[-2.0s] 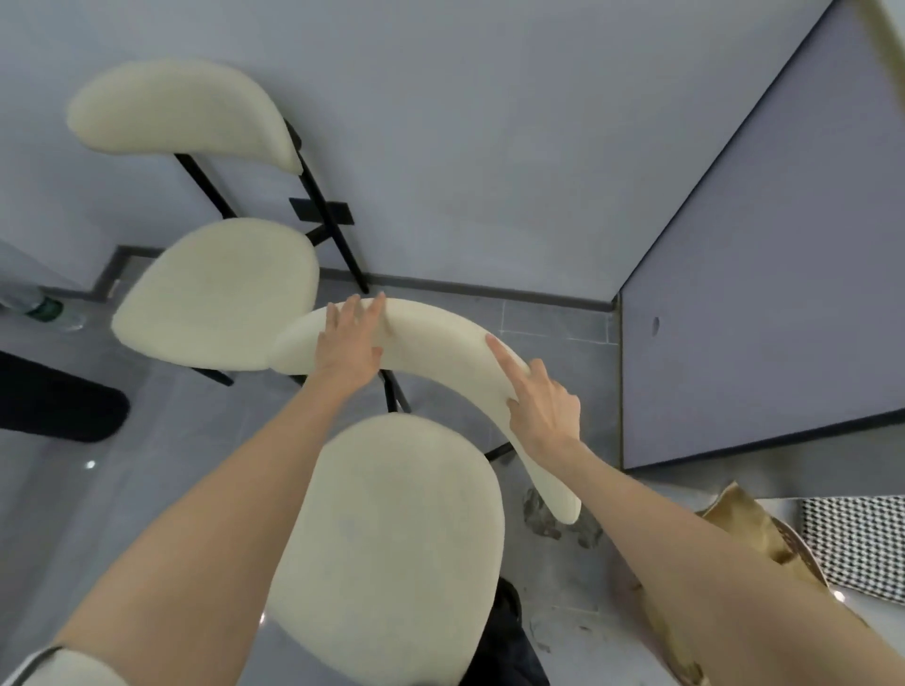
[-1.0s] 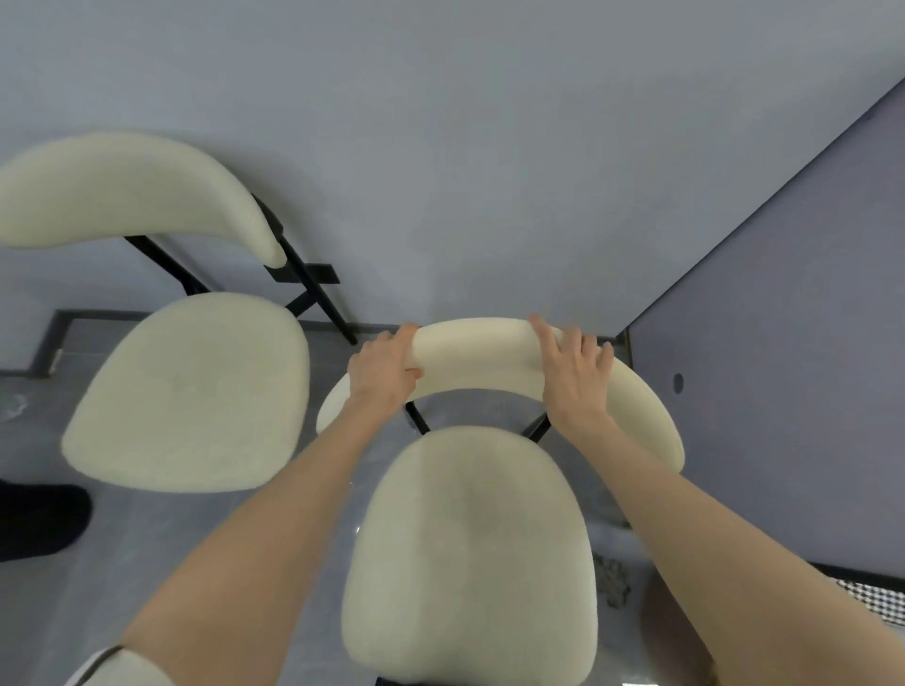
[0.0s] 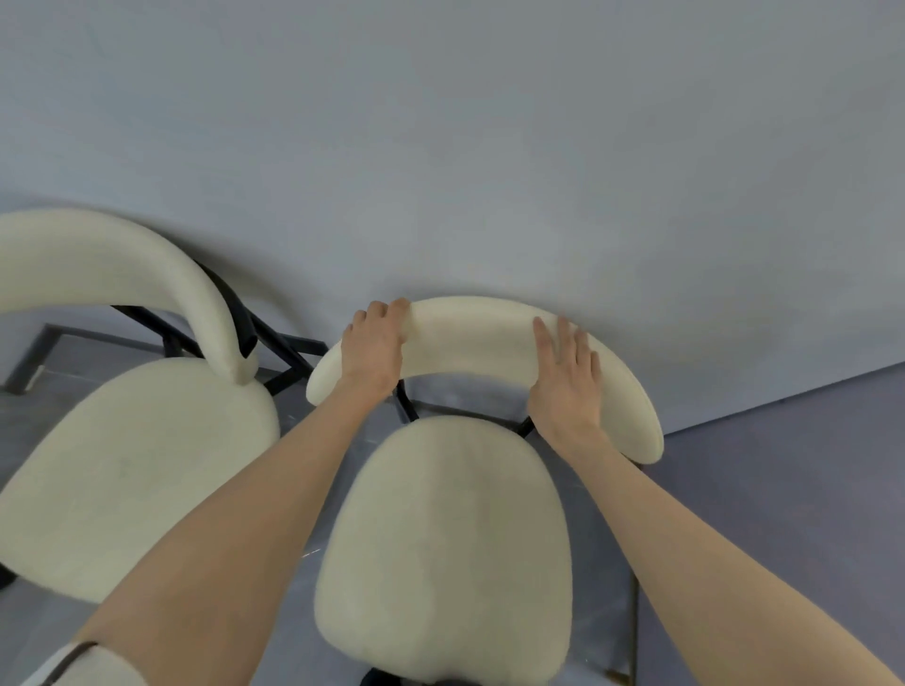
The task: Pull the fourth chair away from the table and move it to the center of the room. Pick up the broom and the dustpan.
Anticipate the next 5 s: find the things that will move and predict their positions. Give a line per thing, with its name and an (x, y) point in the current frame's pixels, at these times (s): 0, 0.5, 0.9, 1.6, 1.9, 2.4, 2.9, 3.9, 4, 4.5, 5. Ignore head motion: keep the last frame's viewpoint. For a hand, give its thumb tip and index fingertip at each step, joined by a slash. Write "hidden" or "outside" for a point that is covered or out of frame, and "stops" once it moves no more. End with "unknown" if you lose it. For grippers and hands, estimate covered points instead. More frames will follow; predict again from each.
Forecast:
cream chair with black legs: (455, 474) (450, 483) (456, 506) (456, 506) (456, 506) hidden hidden hidden hidden hidden hidden
left hand: (393, 333)/(400, 304) (394, 354)/(392, 321) (284, 485)/(279, 432) outside unknown
right hand: (557, 383)/(546, 315) (525, 379)/(523, 327) (424, 479)/(411, 421) outside unknown

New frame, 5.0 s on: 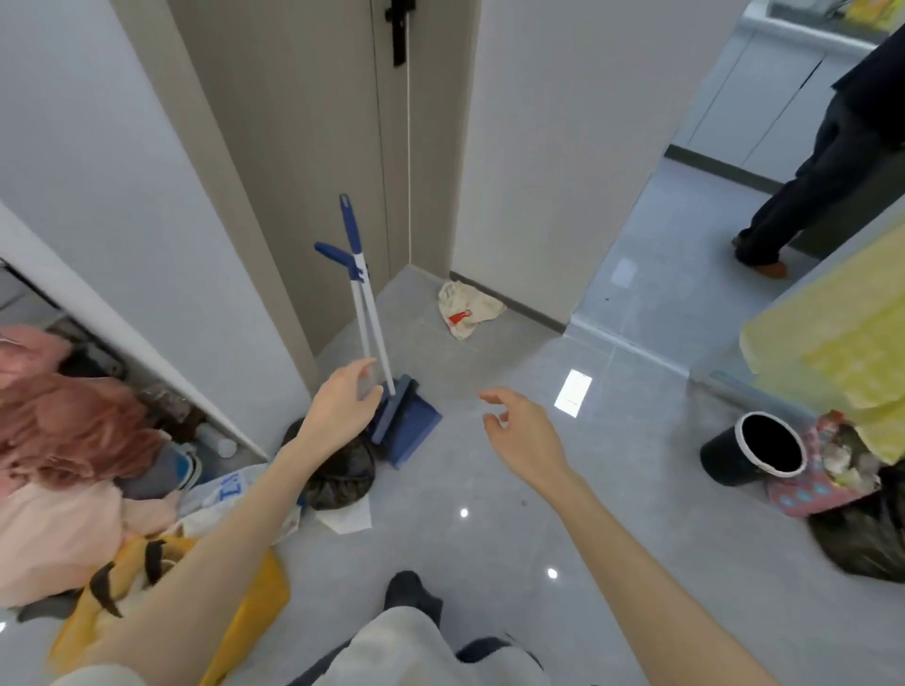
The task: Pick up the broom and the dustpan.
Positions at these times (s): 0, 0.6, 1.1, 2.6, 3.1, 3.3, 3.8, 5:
blue broom with white pole: (376, 325) (376, 325) (376, 325) (411, 356) (412, 358) (407, 356) (423, 345) outside
blue long-handled dustpan: (406, 424) (406, 424) (406, 424) (386, 406) (381, 405) (373, 406) (398, 416) outside
left hand: (378, 387)/(373, 358) (365, 285)/(349, 265) (330, 259)/(329, 230) (346, 262)/(350, 259) (345, 278)/(350, 275) (353, 289)/(358, 287) (421, 311)/(403, 328) outside
right hand: (489, 414)/(481, 393) (447, 274)/(432, 269) (387, 233)/(375, 227) (389, 251)/(395, 247) (409, 258)/(400, 260) (404, 264)/(406, 265) (447, 279)/(449, 271) outside

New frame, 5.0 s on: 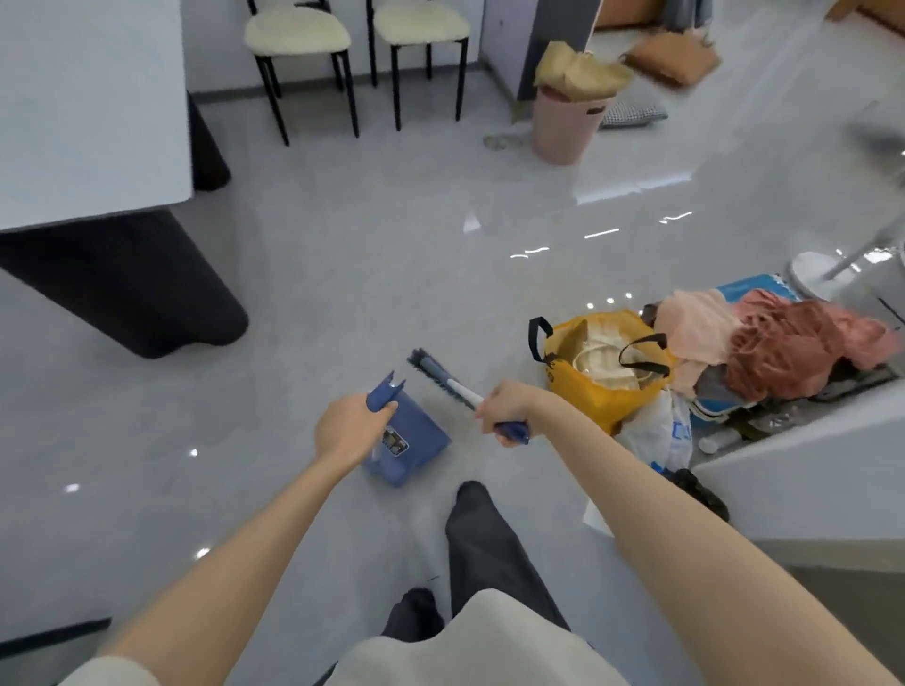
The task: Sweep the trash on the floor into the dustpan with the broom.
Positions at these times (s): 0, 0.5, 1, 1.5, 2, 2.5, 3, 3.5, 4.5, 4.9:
blue broom with white pole: (467, 395) (450, 238) (405, 142) (366, 69) (322, 12) outside (277, 14) (306, 24) (339, 86) (309, 73)
blue long-handled dustpan: (400, 436) (381, 313) (368, 213) (321, 121) (286, 60) (251, 29) (244, 26) (272, 41) (357, 145) (342, 141)
left hand: (392, 402)/(379, 426) (344, 260)/(339, 277) (320, 168)/(315, 190) (282, 80)/(279, 102) (248, 17)/(248, 36) outside/(223, 12) (220, 4)/(220, 10) (250, 12)/(252, 20) (326, 120)/(337, 133) (312, 117)/(324, 132)
right hand: (491, 432)/(484, 431) (466, 267)/(474, 266) (429, 171)/(435, 169) (389, 96)/(392, 91) (345, 29)/(347, 23) (310, 5)/outside (295, 20)/(297, 22) (326, 29)/(327, 32) (359, 76)/(349, 63) (333, 68)/(336, 69)

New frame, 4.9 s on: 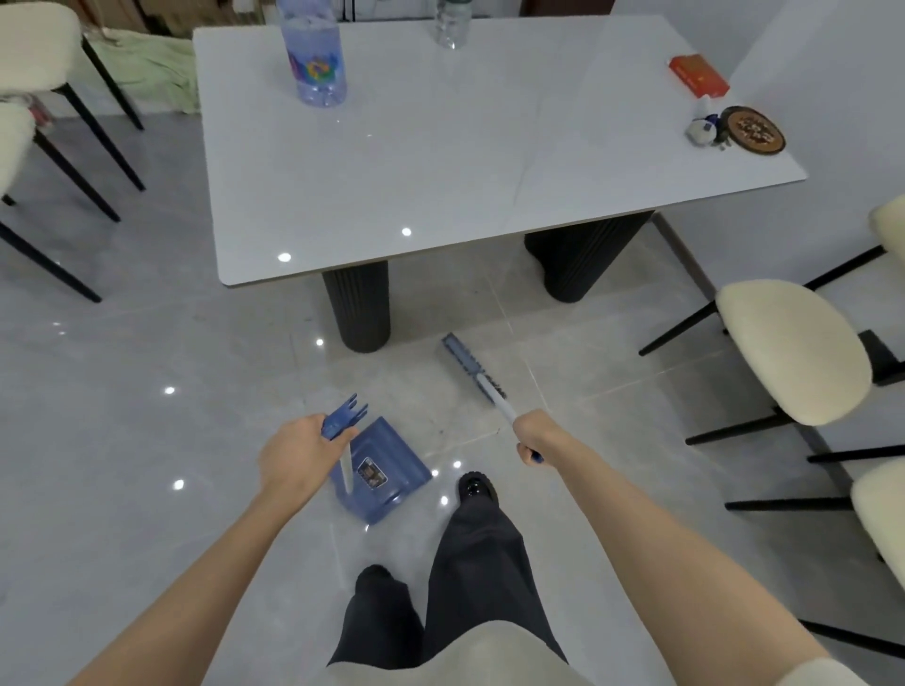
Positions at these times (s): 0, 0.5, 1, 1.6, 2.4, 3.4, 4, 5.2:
blue broom with white pole: (498, 400) (557, 291) (551, 294) (467, 424) (529, 487) (395, 500) (299, 493) (320, 545)
blue long-handled dustpan: (376, 470) (474, 332) (479, 318) (374, 452) (392, 555) (272, 552) (171, 544) (174, 586)
left hand: (350, 423)/(328, 446) (434, 328)/(421, 348) (446, 315)/(434, 331) (348, 424)/(326, 450) (369, 511)/(343, 545) (232, 515)/(207, 548) (146, 499)/(122, 526) (142, 532)/(107, 562)
right hand: (528, 439)/(517, 445) (564, 318)/(559, 330) (566, 332)/(573, 335) (496, 475)/(501, 483) (562, 530)/(561, 540) (406, 539)/(399, 524) (337, 531)/(329, 540) (363, 593)/(344, 610)

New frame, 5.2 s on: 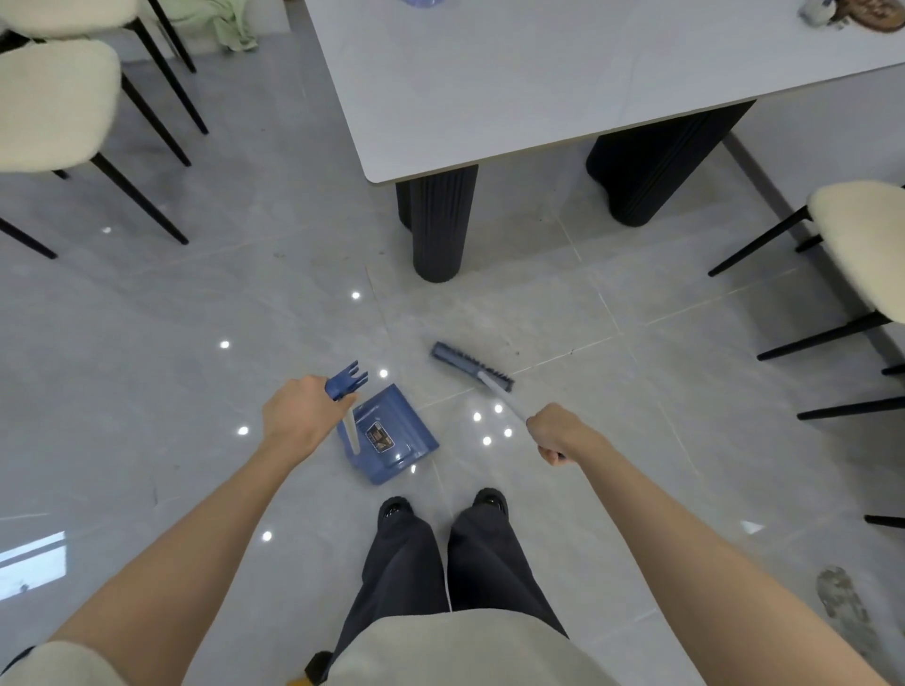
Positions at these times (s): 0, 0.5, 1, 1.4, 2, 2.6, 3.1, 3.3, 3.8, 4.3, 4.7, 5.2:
blue broom with white pole: (505, 399) (438, 430) (412, 384) (398, 433) (417, 416) (378, 406) (363, 452) (344, 472) (406, 509) (403, 566) (353, 607) (351, 588)
blue long-handled dustpan: (383, 434) (373, 445) (341, 447) (339, 447) (335, 463) (315, 475) (285, 483) (289, 496) (306, 549) (319, 611) (300, 627) (255, 645)
left hand: (351, 390)/(329, 413) (347, 398)/(329, 417) (302, 423)/(290, 451) (299, 430)/(284, 456) (290, 448)/(277, 476) (272, 449)/(256, 480) (252, 459)/(229, 488) (255, 463)/(233, 494) (274, 516)/(251, 554) (281, 575)/(260, 613) (258, 588)/(240, 626) (212, 619)/(193, 665)
right hand: (546, 437)/(540, 444) (512, 444)/(509, 435) (466, 427)/(454, 425) (474, 447)/(471, 443) (478, 479)/(462, 471) (427, 422)/(422, 427) (428, 485)/(417, 478) (418, 477)/(404, 477) (460, 532)/(459, 544) (454, 608)/(452, 620) (442, 626)/(432, 633) (402, 613)/(394, 632)

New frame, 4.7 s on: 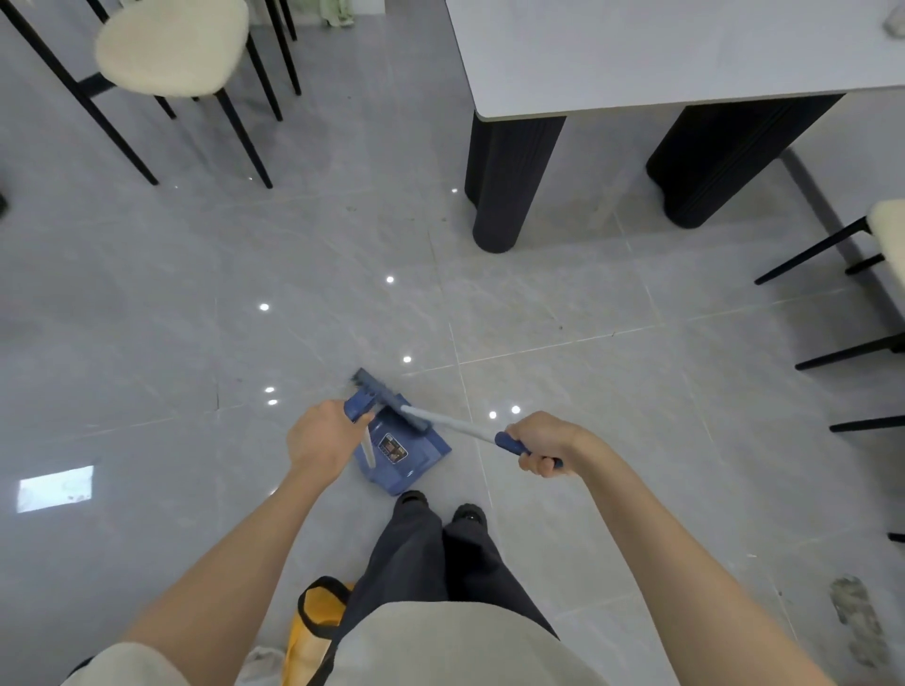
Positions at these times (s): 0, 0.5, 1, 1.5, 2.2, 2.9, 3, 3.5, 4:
blue broom with white pole: (452, 423) (441, 424) (400, 394) (400, 281) (407, 121) (376, 84) (370, 91) (295, 83) (313, 94)
blue long-handled dustpan: (397, 447) (360, 453) (343, 444) (317, 344) (319, 136) (290, 80) (289, 83) (276, 93) (254, 132)
left hand: (366, 410)/(351, 434) (326, 428)/(313, 454) (307, 412)/(298, 438) (269, 311)/(258, 336) (280, 115)/(268, 129) (277, 63)/(269, 80) (275, 64)/(266, 79) (267, 71)/(253, 82) (244, 98)/(237, 115)
right hand: (524, 450)/(520, 446) (481, 453)/(478, 457) (458, 423)/(454, 418) (425, 316)/(416, 314) (418, 152)/(413, 144) (375, 109)/(372, 117) (365, 115)/(365, 127) (326, 117)/(318, 98) (326, 134)/(323, 128)

